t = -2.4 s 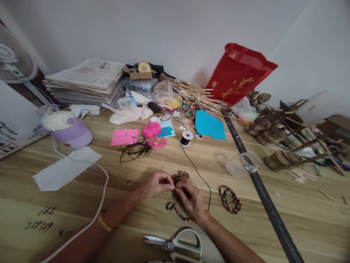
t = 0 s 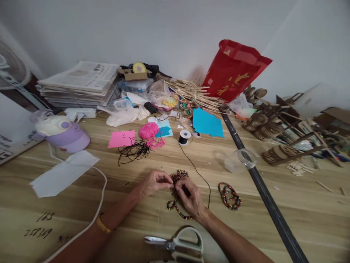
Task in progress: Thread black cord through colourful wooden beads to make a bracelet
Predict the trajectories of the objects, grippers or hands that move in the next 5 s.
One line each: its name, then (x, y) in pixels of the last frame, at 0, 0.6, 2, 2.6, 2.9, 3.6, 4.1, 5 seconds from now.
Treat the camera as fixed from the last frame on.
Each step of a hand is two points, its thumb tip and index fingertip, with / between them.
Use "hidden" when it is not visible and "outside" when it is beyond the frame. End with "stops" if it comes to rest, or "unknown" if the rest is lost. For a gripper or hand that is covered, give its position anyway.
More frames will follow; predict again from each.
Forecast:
left hand: (173, 188)/(171, 185) (173, 189)/(172, 185) (173, 190)/(172, 187) (174, 192)/(171, 190) (174, 192)/(171, 191) (174, 193)/(171, 192) (174, 192)/(171, 191) (174, 195)/(173, 197)
right hand: (177, 187)/(176, 190) (177, 187)/(176, 191) (174, 190)/(175, 190) (173, 191)/(175, 193) (172, 193)/(174, 192) (174, 195)/(175, 194) (175, 193)/(175, 195) (179, 190)/(178, 193)

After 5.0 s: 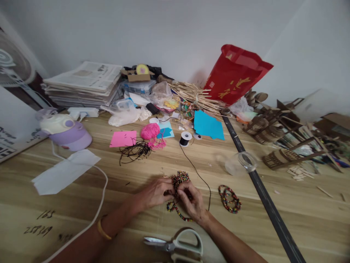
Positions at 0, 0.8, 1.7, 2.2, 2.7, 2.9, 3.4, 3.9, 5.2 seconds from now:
left hand: (175, 196)/(174, 198) (176, 193)/(175, 193) (173, 187)/(174, 187) (175, 189)/(173, 185) (174, 189)/(173, 187) (174, 190)/(173, 186) (174, 190)/(173, 187) stops

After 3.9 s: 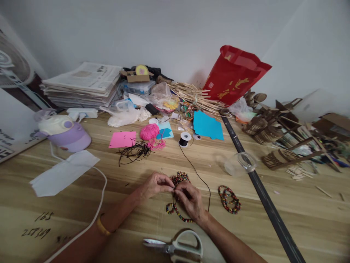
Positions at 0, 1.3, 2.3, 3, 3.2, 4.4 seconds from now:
black cord strung with colourful wooden beads: (178, 214) (178, 214) (178, 214) (176, 217) (176, 219) (187, 222)
left hand: (174, 192)/(173, 189) (174, 193)/(174, 190) (173, 196)/(171, 193) (173, 196)/(172, 194) (174, 190)/(177, 187) (174, 198)/(172, 197)
right hand: (177, 190)/(176, 194) (176, 192)/(175, 195) (173, 197)/(174, 197) (168, 203)/(172, 206) (170, 204)/(173, 207) (204, 200)/(201, 202)

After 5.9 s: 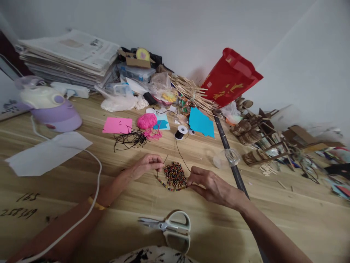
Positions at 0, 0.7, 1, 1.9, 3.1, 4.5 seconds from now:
black cord strung with colourful wooden beads: (170, 189) (162, 180) (161, 181) (157, 183) (160, 170) (165, 159)
left hand: (165, 167)/(162, 169) (171, 174)/(170, 177) (171, 172)/(168, 174) (170, 171)/(165, 175) (158, 154)/(157, 153) (144, 142)/(141, 142)
right hand: (190, 184)/(189, 189) (173, 170)/(173, 172) (176, 166)/(176, 170) (182, 167)/(179, 167) (179, 174)/(177, 180) (191, 169)/(187, 173)

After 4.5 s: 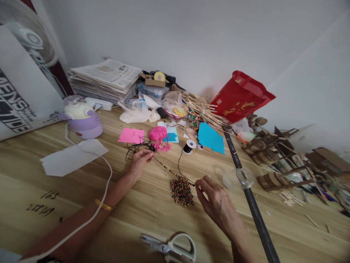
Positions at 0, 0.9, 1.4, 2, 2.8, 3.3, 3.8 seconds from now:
black cord strung with colourful wooden beads: (173, 172) (171, 179) (170, 182) (169, 197) (163, 197) (165, 200) (167, 189)
left hand: (155, 154)/(152, 153) (159, 157)/(155, 156) (163, 167)/(160, 164) (177, 195)/(174, 192) (178, 191)/(174, 189) (178, 190)/(174, 188) (169, 171)/(166, 171)
right hand: (199, 187)/(194, 190) (198, 187)/(193, 188) (194, 190)/(192, 194) (179, 193)/(178, 196) (181, 190)/(177, 184) (178, 190)/(175, 192) (186, 190)/(183, 193)

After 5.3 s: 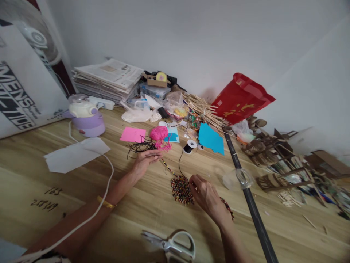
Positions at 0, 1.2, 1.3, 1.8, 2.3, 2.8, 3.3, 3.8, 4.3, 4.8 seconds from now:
black cord strung with colourful wooden beads: (173, 173) (174, 171) (174, 171) (172, 174) (172, 176) (169, 183) (165, 186) (167, 189) (168, 193) (169, 195)
left hand: (160, 157)/(159, 152) (158, 154)/(155, 153) (157, 153)/(154, 153) (158, 155)/(155, 154) (161, 158)/(159, 158) (168, 169)/(165, 169) (167, 170)/(165, 168) (175, 185)/(174, 185) (178, 189)/(174, 186) (178, 189)/(174, 186)
right hand: (193, 183)/(191, 188) (195, 183)/(193, 187) (196, 182)/(194, 186) (195, 182)/(193, 185) (195, 181)/(192, 185) (191, 183)/(189, 186) (181, 188)/(181, 192) (180, 186)/(178, 189) (180, 186)/(179, 189) (178, 188)/(175, 186)

